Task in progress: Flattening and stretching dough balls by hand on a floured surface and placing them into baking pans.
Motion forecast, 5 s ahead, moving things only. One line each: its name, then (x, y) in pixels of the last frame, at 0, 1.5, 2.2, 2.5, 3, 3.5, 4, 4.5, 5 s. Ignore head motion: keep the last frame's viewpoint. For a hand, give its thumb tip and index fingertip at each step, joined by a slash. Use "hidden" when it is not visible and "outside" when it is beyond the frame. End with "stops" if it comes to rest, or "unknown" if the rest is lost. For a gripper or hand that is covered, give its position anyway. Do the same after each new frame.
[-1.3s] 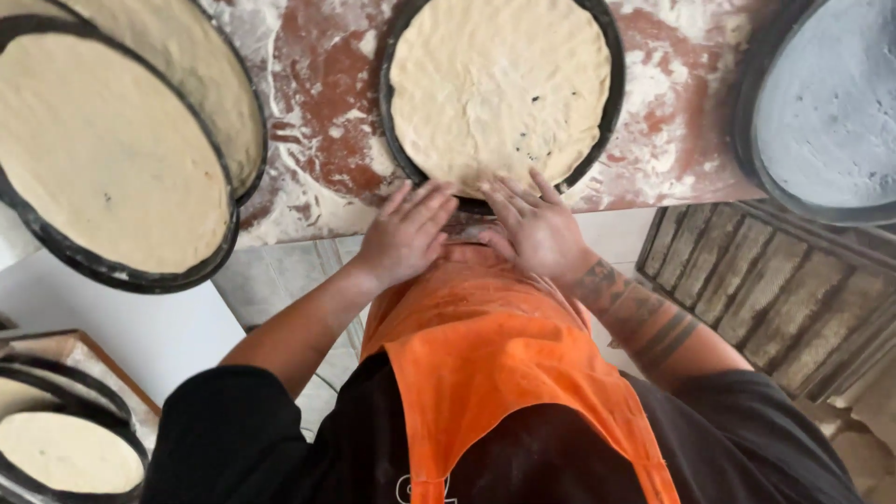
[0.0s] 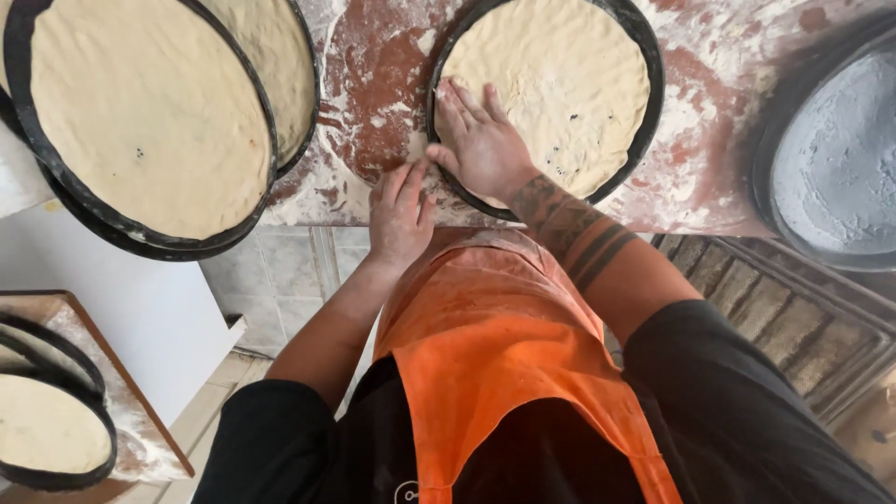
round black pan lined with dough: (546, 95) (549, 93) (547, 97) (546, 99) (549, 99) (544, 98) (542, 106) (538, 106) (464, 132)
left hand: (431, 196)/(422, 161) (546, 185)/(566, 136) (550, 216)/(562, 167) (550, 215)/(570, 169) (570, 221)/(584, 181) (525, 159)/(532, 108) (474, 187)/(480, 163) (452, 157)/(434, 155) (342, 195)/(335, 217)
right hand: (424, 149)/(442, 97) (539, 189)/(565, 142) (548, 206)/(582, 170) (542, 207)/(571, 168) (570, 164)/(613, 128) (547, 137)/(566, 117) (545, 71)/(589, 15) (628, 138)/(641, 146) (625, 152)/(613, 162)

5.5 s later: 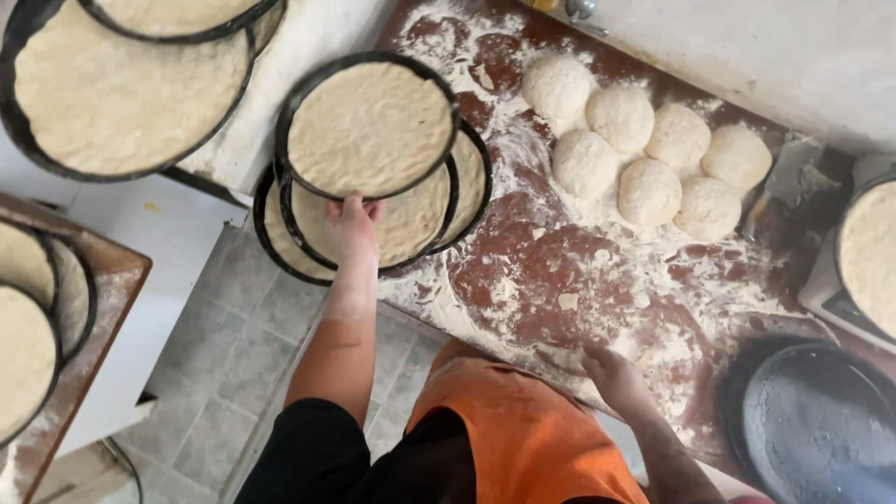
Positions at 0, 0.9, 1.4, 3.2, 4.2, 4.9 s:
ball of dough: (584, 164) (584, 164) (584, 164) (589, 176) (542, 203) (542, 203)
left hand: (355, 194)/(349, 190) (386, 243)/(383, 232) (457, 388)/(438, 380) (611, 173)/(595, 144) (370, 391)/(355, 382) (231, 477)/(239, 476)
right hand: (585, 359)/(585, 348) (705, 441)/(690, 460) outside outside unknown

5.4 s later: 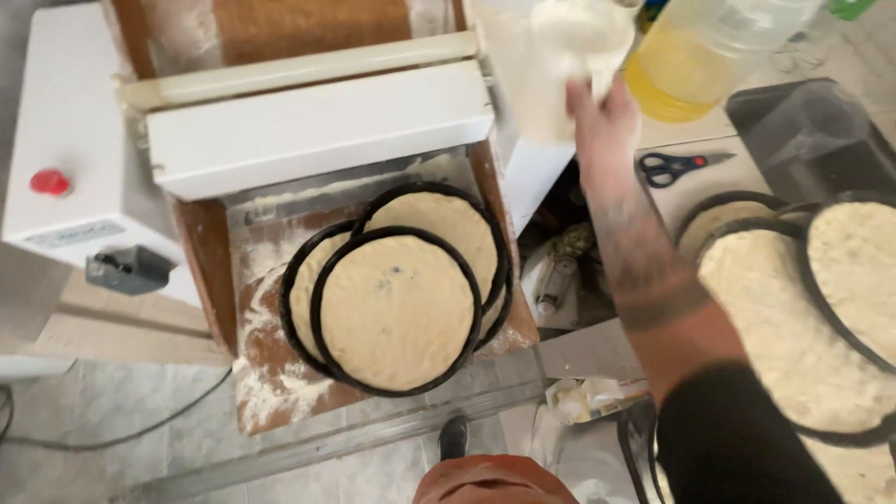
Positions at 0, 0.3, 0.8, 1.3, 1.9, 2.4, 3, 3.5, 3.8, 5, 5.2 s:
white plastic flour pitcher: (563, 63) (629, 409) outside outside outside outside outside outside outside outside outside
right hand: (577, 94)/(580, 111) (665, 449)/(678, 447) outside outside outside outside outside outside outside outside outside

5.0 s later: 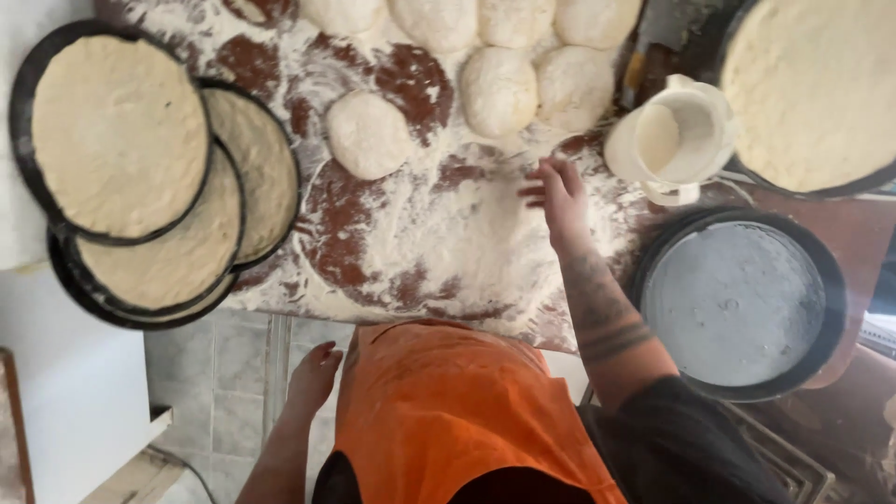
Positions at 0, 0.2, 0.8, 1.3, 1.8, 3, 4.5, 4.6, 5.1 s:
ball of dough: (368, 134) (368, 134) (332, 177) (440, 228) (433, 223) (453, 231) (440, 242) (443, 243) (448, 242)
left hand: (338, 352)/(332, 346) (334, 336)/(329, 329) (322, 314)/(320, 305) (322, 330)/(321, 322) (300, 338)/(300, 330) (449, 292)/(457, 252) (440, 266)/(439, 238) (448, 245)/(447, 211) (438, 267)/(441, 221)
right hand: (538, 169)/(539, 167) (435, 130)/(442, 130) (338, 177)/(354, 155) (429, 222)/(453, 195) (366, 217)/(388, 176) (443, 294)/(456, 247) (456, 262)/(460, 234) (436, 243)/(444, 204) (440, 258)/(445, 216)

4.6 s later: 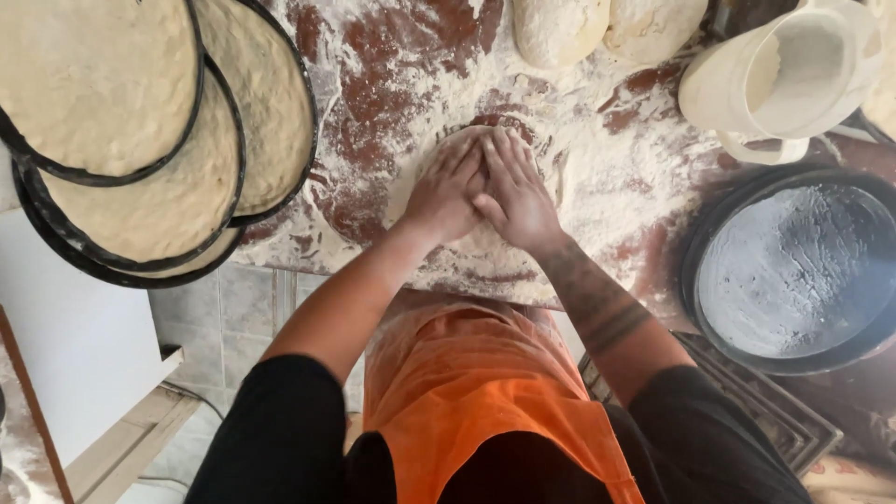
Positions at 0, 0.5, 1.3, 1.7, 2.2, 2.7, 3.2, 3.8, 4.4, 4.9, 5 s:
ball of dough: (483, 196) (487, 194) (485, 189) (488, 188) (485, 180) (484, 174) (480, 177) (480, 170) (479, 189) stops
left hand: (488, 198)/(488, 157) (472, 222)/(477, 167) (526, 259)/(540, 214) (533, 213)/(542, 165) (490, 185)/(502, 134) (491, 205)/(492, 157) (479, 297)/(484, 245) (475, 220)/(457, 172) (465, 194)/(472, 143) (437, 259)/(447, 214) (438, 269)/(446, 222)
right hand: (474, 196)/(485, 148) (477, 213)/(483, 161) (632, 275)/(581, 259) (577, 244)/(563, 193) (474, 186)/(504, 134) (482, 201)/(511, 147) (478, 281)/(482, 238) (492, 202)/(497, 174) (482, 175)/(486, 129) (492, 260)/(491, 204) (492, 272)/(493, 220)

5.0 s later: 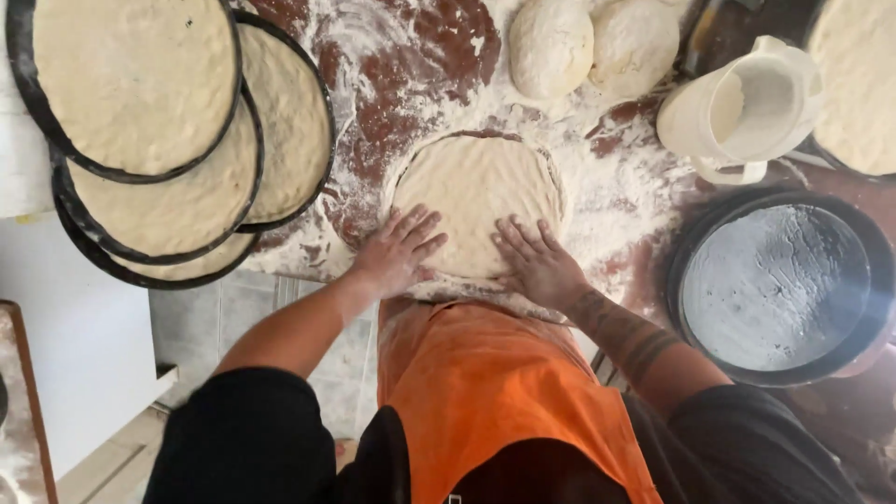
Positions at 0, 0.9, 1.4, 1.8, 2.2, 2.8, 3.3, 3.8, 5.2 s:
ball of dough: (477, 206) (478, 206) (477, 214) (481, 222) (480, 209) (479, 218) (491, 215) (544, 252) (521, 249)
left hand: (440, 282)/(448, 238) (477, 220)/(479, 178) (471, 199)/(479, 157) (459, 220)/(469, 185) (459, 290)/(470, 249) (454, 245)/(445, 233) (444, 215)/(431, 214) (546, 354)/(540, 344) (480, 213)/(497, 199)
right hand: (490, 285)/(492, 236) (470, 214)/(485, 176) (483, 201)/(490, 156) (503, 192)/(484, 166) (486, 287)/(485, 242) (509, 258)/(510, 242) (532, 240)/(522, 239) (524, 214)/(525, 206) (491, 294)/(510, 301)

